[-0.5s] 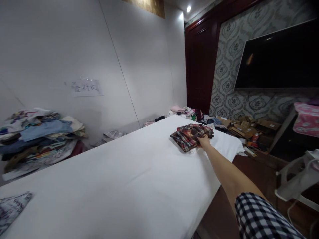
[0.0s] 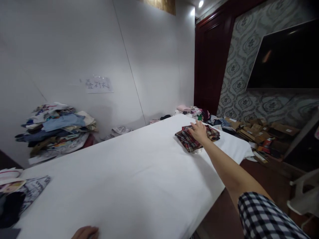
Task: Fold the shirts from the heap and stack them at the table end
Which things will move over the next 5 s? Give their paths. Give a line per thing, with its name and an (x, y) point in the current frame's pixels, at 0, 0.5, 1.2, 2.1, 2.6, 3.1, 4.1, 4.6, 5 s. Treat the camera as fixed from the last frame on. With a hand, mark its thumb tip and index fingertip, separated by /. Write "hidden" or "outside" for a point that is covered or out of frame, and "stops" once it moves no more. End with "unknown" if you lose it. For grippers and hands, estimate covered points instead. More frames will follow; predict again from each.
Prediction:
red plaid shirt: (196, 137) (197, 138) outside stops
grey long-sleeved shirt: outside outside outside outside (40, 212) (82, 196) (113, 195) (114, 205) (115, 214)
right hand: (190, 130)/(191, 125) (186, 144)/(186, 138) (137, 207)/(135, 197) (148, 206)/(141, 198) (147, 208)/(141, 197) (138, 211)/(137, 198) (97, 222)/(105, 201) (91, 214)/(103, 185) (109, 218)/(113, 213)

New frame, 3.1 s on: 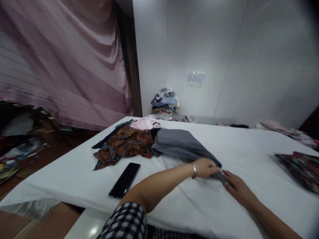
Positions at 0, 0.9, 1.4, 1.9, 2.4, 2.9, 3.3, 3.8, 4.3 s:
grey long-sleeved shirt: (182, 146) (195, 159) (194, 165) (194, 171) (197, 174) (207, 172) (205, 170) (205, 135) (227, 120)
left hand: (219, 171)/(214, 175) (200, 171)/(205, 161) unknown
right hand: (225, 185)/(221, 175) (218, 167)/(215, 159) (235, 160)/(232, 149) (220, 171)/(216, 170) (228, 173)/(227, 166) (240, 181)/(232, 173) (242, 170)/(234, 167) (245, 145)/(241, 130) outside

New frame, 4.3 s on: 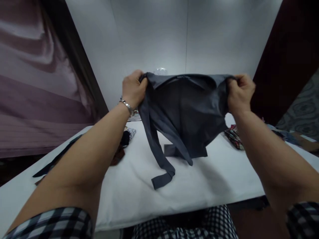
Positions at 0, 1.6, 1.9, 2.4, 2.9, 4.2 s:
grey long-sleeved shirt: (182, 113) (180, 152) (180, 152) (181, 149) (180, 150) (182, 155)
left hand: (146, 79)/(147, 81) (149, 154)/(150, 153) (159, 153)/(158, 150) (184, 179)/(180, 174) (215, 180)/(211, 173) (186, 118)/(188, 120)
right hand: (228, 81)/(227, 83) (214, 149)/(211, 144) (221, 138)/(220, 136) (212, 156)/(210, 152) (223, 146)/(225, 146) (209, 162)/(205, 158)

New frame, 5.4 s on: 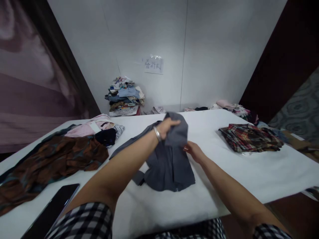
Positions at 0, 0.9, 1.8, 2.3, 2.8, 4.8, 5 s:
left hand: (180, 124)/(181, 123) (182, 163)/(182, 161) unknown
right hand: (184, 143)/(180, 144) (172, 136)/(173, 132) (172, 123)/(172, 122) (175, 116)/(175, 115) (181, 130)/(181, 131) (185, 176)/(181, 164) (186, 180)/(181, 168)

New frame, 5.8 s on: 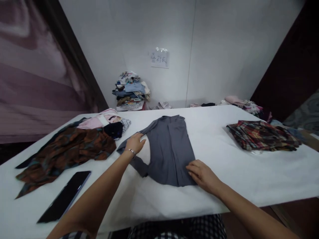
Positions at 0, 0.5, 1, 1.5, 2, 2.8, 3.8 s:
grey long-sleeved shirt: (169, 150) (169, 151) (165, 151) (162, 152) (162, 156) (166, 155) (176, 152)
left hand: (145, 140)/(144, 136) (125, 153)/(122, 152) (122, 146)/(128, 145) (127, 151)/(132, 149) (154, 161)/(150, 156) (153, 148)/(148, 147) (165, 167)/(163, 165)
right hand: (190, 173)/(185, 171) (190, 176)/(185, 175) (172, 169)/(171, 170) unknown

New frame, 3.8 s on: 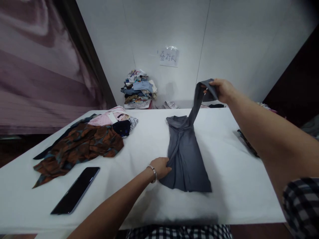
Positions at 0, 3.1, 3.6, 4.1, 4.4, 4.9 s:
left hand: (173, 169)/(171, 166) (171, 125)/(172, 127) (171, 127)/(171, 127) (174, 144)/(171, 143) (185, 185)/(183, 176) (171, 186)/(172, 186)
right hand: (210, 84)/(208, 82) (199, 173)/(192, 170) (197, 169)/(196, 168) (185, 133)/(184, 133) (182, 137)/(183, 134) (193, 166)/(190, 156)

